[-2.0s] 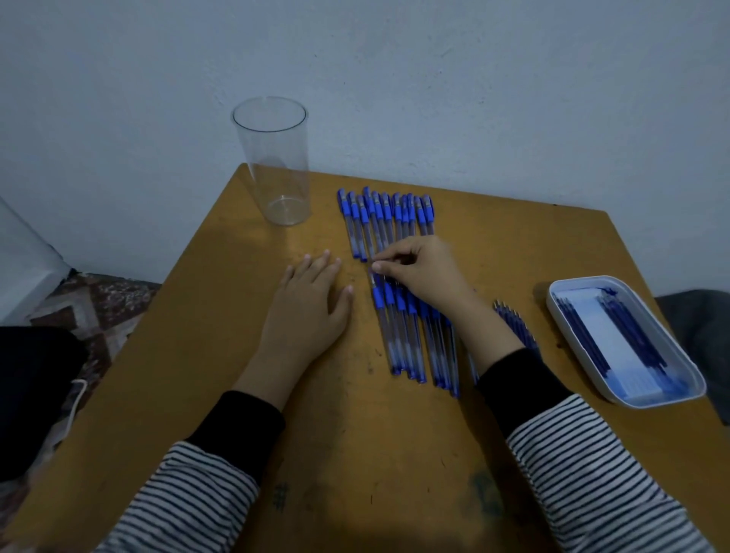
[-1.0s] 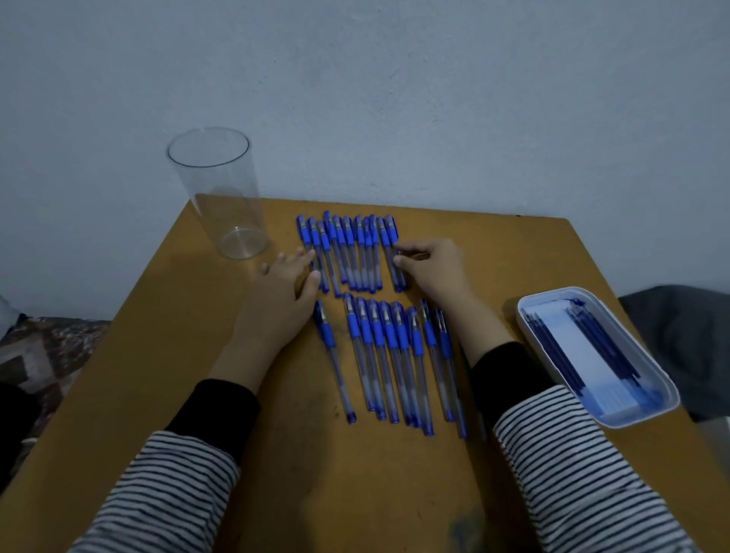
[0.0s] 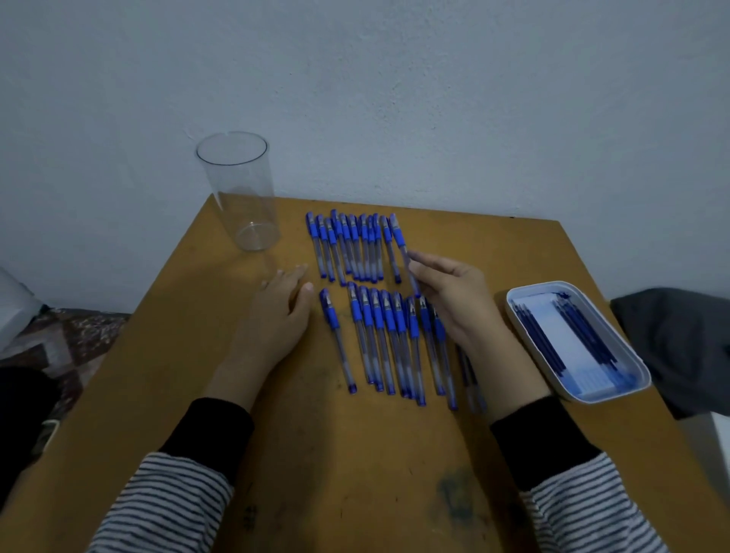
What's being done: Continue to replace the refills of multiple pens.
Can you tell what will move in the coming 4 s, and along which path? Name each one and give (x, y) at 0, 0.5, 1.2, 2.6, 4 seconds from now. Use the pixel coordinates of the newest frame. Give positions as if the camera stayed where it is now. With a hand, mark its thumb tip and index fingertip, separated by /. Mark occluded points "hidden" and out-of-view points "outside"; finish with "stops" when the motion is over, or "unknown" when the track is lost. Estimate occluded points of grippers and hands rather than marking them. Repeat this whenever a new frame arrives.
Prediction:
blue gel pen: (406, 255) (350, 357) (321, 388) (324, 439) (305, 408)
clear pen cap with blue clip: (395, 223) (334, 306) (335, 326) (370, 403) (374, 419)
left hand: (306, 284)/(305, 265) (323, 335)/(322, 299) (324, 358)/(325, 321) (344, 415)/(356, 385) (324, 392)/(328, 374)
right hand: (411, 270)/(407, 254) (360, 372)/(357, 346) (364, 386)/(365, 355) (370, 385)/(377, 392) (378, 419)/(378, 401)

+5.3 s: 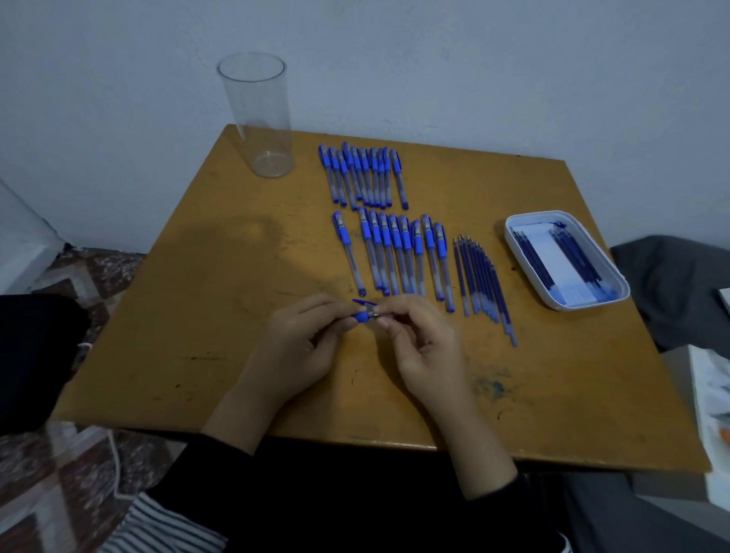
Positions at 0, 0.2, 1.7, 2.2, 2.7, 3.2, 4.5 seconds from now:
blue gel pen: (341, 319) (341, 320) (327, 307) (330, 309) (339, 315) (337, 312) (364, 263)
blue ink refill: hidden hidden (362, 295) (364, 300) (381, 306) (391, 294) (466, 273)
left hand: (348, 314)/(355, 305) (346, 314)/(354, 303) (333, 306)/(340, 291) (339, 309)/(345, 295) (345, 313)/(353, 300) (343, 310)/(350, 294) (373, 262)/(381, 245)
right hand: (384, 316)/(376, 307) (378, 311)/(374, 305) (387, 330)/(381, 325) (385, 327)/(378, 310) (395, 309)/(391, 303) (416, 295)/(416, 276) (458, 246)/(457, 236)

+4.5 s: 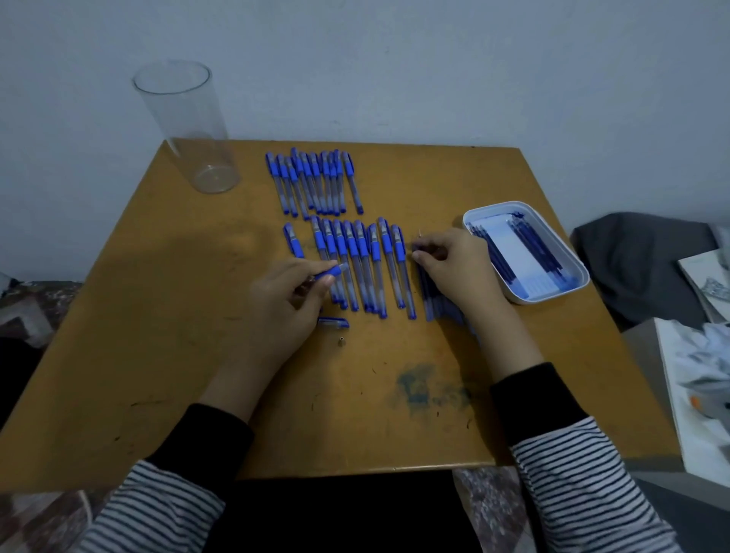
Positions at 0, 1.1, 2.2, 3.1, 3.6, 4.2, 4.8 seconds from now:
blue gel pen: (315, 278) (372, 301) (366, 305) (365, 305) (358, 302) (353, 305) (325, 305)
blue ink refill: hidden (499, 254) (510, 256) (437, 255) (421, 263) (400, 279) (364, 280)
left hand: (325, 276)/(332, 258) (383, 298)/(387, 278) (378, 304)/(384, 285) (376, 301)/(379, 282) (370, 295)/(373, 276) (369, 296)/(369, 275) (339, 294)/(343, 274)
right hand: (416, 248)/(414, 238) (512, 254)/(501, 244) (515, 256)/(504, 246) (437, 254)/(446, 237) (417, 277)/(423, 253) (417, 276)/(422, 257) (402, 291)/(397, 274)

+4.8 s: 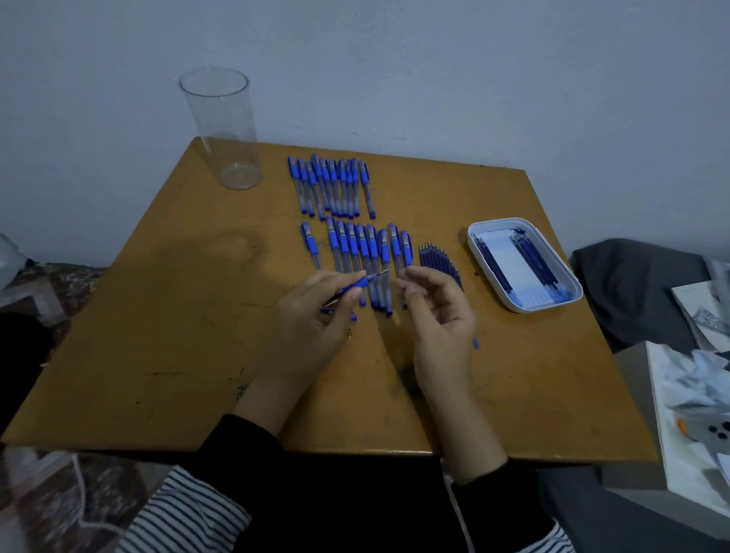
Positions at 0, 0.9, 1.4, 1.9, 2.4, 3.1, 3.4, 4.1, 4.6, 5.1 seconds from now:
blue gel pen: (338, 296) (291, 319) (295, 321) (303, 327) (309, 332) (307, 333) (308, 333) (308, 336) (312, 339) (285, 317)
silver pen tip cone: (350, 334) (350, 334) (348, 329) (360, 310) (343, 325) (344, 325) (346, 325) (345, 329) (344, 332) (321, 304)
blue ink refill: (375, 276) (328, 300) (333, 303) (340, 315) hidden hidden hidden hidden hidden hidden
left hand: (351, 288)/(356, 270) (301, 312)/(308, 295) (306, 317)/(312, 299) (313, 324)/(322, 309) (320, 333)/(326, 317) (320, 333)/(323, 318) (319, 333)/(323, 317) (320, 333)/(323, 320) (321, 337)/(324, 322) (292, 314)/(300, 300)
right hand: (409, 289)/(406, 272) (343, 340)/(348, 324) (349, 336)/(346, 326) (369, 318)/(365, 305) (348, 329)/(345, 320) (351, 329)/(344, 313) (346, 331)/(344, 312) (346, 331)/(343, 323) (350, 333)/(345, 327) (351, 321)/(352, 303)

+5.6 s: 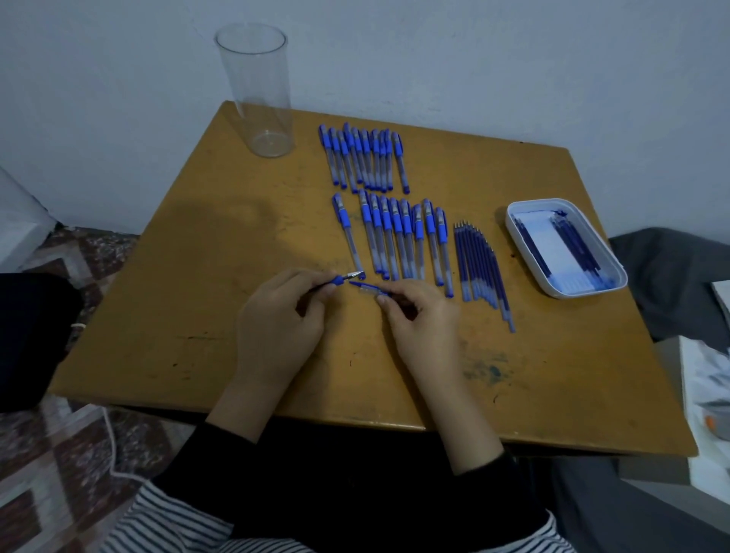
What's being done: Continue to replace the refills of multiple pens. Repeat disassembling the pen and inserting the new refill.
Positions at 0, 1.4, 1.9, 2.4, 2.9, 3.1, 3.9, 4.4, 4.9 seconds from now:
blue gel pen: (316, 288) (339, 296) (338, 298) (343, 297) (340, 242) (344, 232) (340, 225) (338, 231) (339, 231)
clear pen cap with blue clip: (372, 288) (380, 285) (376, 288) (384, 283) (361, 198) (341, 183) (327, 190) (327, 196) (330, 200)
silver pen tip cone: (355, 275) (374, 287) (371, 291) (379, 285) hidden hidden hidden hidden hidden
left hand: (327, 285)/(332, 272) (345, 293)/(348, 283) (333, 294)/(345, 281) (346, 292)/(351, 276) (326, 231)/(334, 218) (306, 216)/(308, 198) (305, 203)/(295, 180) (304, 203)/(295, 180) (320, 180)/(315, 162)
right hand: (383, 296)/(381, 280) (393, 295)/(395, 277) (388, 298)/(391, 282) (392, 298)/(399, 277) (369, 206)/(368, 189) (350, 182)/(342, 174) (325, 186)/(321, 181) (323, 190)/(320, 183) (384, 155)/(382, 149)

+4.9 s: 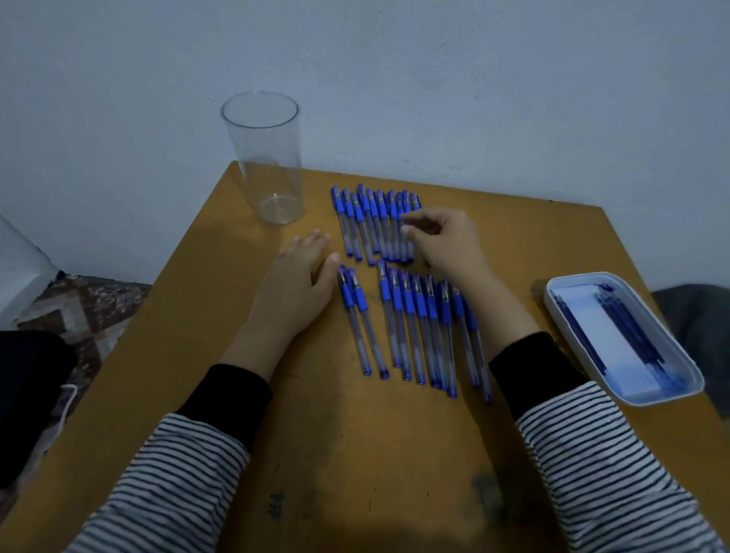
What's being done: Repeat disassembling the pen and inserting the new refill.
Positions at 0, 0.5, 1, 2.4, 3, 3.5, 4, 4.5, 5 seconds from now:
blue gel pen: (417, 209) (423, 229) (432, 228) (361, 387) (367, 427) (371, 423) (352, 412) (344, 399) (346, 400)
clear pen cap with blue clip: (414, 202) (416, 202) (424, 199) (404, 344) (417, 394) (422, 378) (432, 386) (411, 395) (410, 395)
left hand: (333, 255)/(328, 232) (355, 241)/(354, 219) (351, 245)/(353, 224) (379, 389)/(381, 353) (394, 426)/(401, 406) (391, 422)/(398, 376) (371, 412)/(380, 374) (359, 404)/(373, 381) (359, 409)/(371, 383)
right hand: (404, 225)/(402, 218) (419, 234)/(423, 224) (435, 235)/(435, 225) (422, 383)/(427, 342) (424, 396)/(432, 400) (440, 379)/(441, 372) (457, 386)/(450, 368) (419, 410)/(420, 388) (418, 411)/(421, 389)

